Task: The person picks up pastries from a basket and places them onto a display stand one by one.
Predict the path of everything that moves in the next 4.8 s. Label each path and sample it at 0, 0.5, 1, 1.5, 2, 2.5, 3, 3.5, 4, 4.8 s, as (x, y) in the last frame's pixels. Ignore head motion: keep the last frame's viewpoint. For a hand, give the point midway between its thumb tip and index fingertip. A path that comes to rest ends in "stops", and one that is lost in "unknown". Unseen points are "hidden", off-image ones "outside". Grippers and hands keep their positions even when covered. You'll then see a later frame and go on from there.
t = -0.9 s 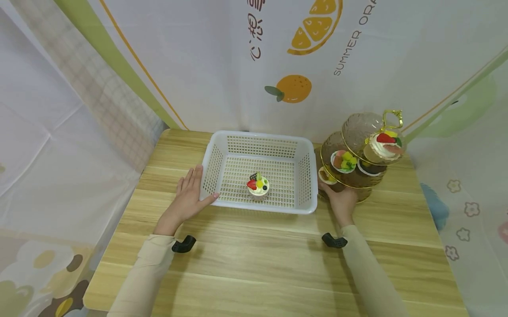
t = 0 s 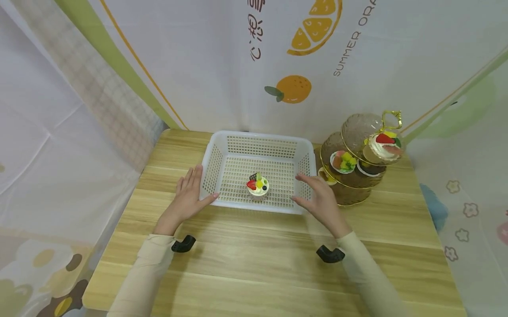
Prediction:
cream cupcake with strawberry and blueberry: (257, 187) (257, 187) (257, 187) (256, 185) (255, 182) (256, 179) (259, 168) (277, 164) (319, 182) (362, 207)
right hand: (291, 187) (261, 176) (257, 182) (257, 183) (254, 182) (256, 179) (260, 168) (277, 165) (321, 184) (364, 210)

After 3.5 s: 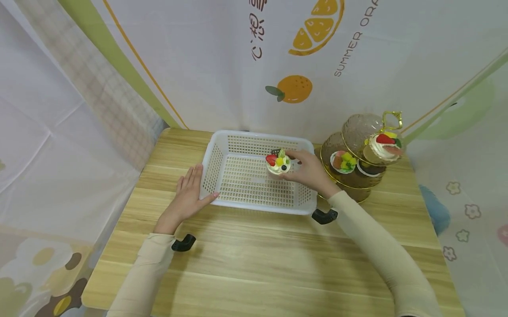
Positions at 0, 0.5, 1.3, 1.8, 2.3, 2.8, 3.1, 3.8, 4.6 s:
cream cupcake with strawberry and blueberry: (278, 164) (319, 181) (362, 207) (361, 199) (356, 191) (355, 184) stops
right hand: (278, 164) (321, 184) (364, 210) (362, 199) (358, 191) (353, 188) (352, 185) stops

